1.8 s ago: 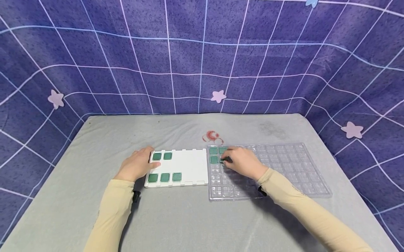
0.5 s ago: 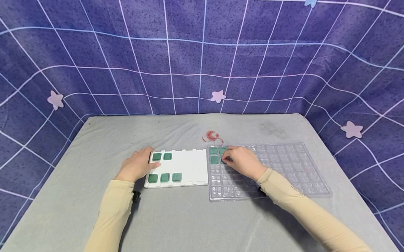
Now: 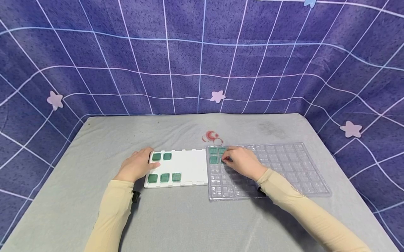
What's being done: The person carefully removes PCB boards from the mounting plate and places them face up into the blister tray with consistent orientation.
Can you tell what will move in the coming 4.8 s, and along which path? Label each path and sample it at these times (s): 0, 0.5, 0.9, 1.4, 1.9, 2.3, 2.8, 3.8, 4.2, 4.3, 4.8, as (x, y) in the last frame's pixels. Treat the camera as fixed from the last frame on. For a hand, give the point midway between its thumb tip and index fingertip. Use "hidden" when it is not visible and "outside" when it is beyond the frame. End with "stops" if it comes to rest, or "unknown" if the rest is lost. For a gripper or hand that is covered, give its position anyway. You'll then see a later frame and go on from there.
small green square PCB: (176, 177) (176, 177) (176, 177) (176, 177) (175, 178) (175, 178) (175, 177) (178, 176) (183, 174) (186, 173) (198, 169)
right hand: (219, 161) (219, 161) (214, 161) (193, 168) (173, 179) (173, 180) (173, 178) (175, 178) (180, 175) (182, 175) (193, 171)

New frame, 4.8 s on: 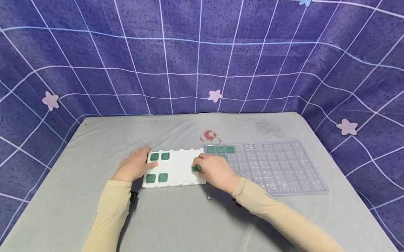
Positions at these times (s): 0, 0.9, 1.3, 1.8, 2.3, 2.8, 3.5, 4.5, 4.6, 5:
small green square PCB: (196, 169) (232, 160) stops
right hand: (191, 171) (225, 162) (228, 162) (227, 159) (228, 159) (228, 158) (229, 155) (180, 149) (174, 150) (159, 155)

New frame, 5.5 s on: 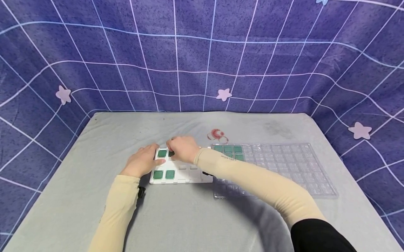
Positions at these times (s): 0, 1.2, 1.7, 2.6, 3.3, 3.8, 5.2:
small green square PCB: (172, 153) (181, 150) (202, 159) (223, 167) (221, 167) (221, 168) hidden
right hand: (169, 156) (176, 153) (197, 162) (215, 171) (214, 170) (215, 169) (207, 162)

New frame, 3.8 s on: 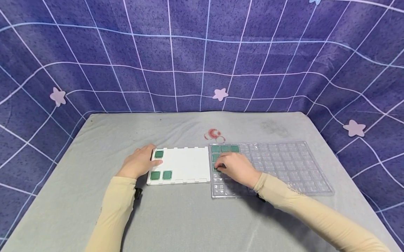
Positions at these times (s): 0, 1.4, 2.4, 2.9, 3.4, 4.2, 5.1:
small green square PCB: (159, 154) (159, 154) (158, 154) (157, 155) (159, 153) (166, 154) (220, 162)
right hand: (212, 169) (204, 162) (153, 155) (153, 157) (155, 155) (161, 157) (211, 164)

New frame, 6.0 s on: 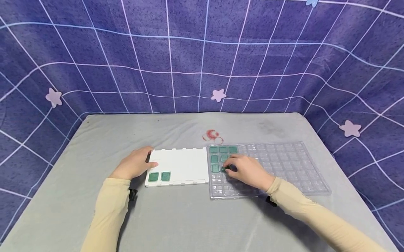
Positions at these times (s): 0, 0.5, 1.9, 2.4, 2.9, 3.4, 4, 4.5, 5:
small green square PCB: (165, 176) (165, 176) (165, 176) (165, 176) (165, 176) (164, 177) (165, 176) (170, 172) (213, 165)
right hand: (220, 170) (221, 170) (206, 166) (166, 170) (162, 177) (162, 178) (161, 177) (166, 174) (206, 167)

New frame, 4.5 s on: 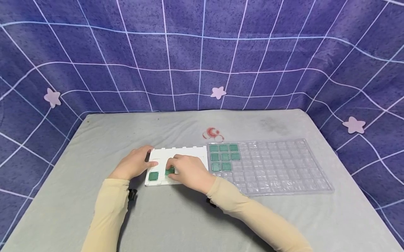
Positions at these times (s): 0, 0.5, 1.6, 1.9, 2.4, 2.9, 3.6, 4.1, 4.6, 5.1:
small green square PCB: (170, 171) (213, 163) (239, 167) (240, 166) (239, 166) (237, 166) (237, 166) (237, 167) (237, 167) hidden
right hand: (165, 174) (205, 166) (234, 169) (233, 169) (233, 169) (233, 167) (233, 166) (231, 165) (230, 164) (218, 162)

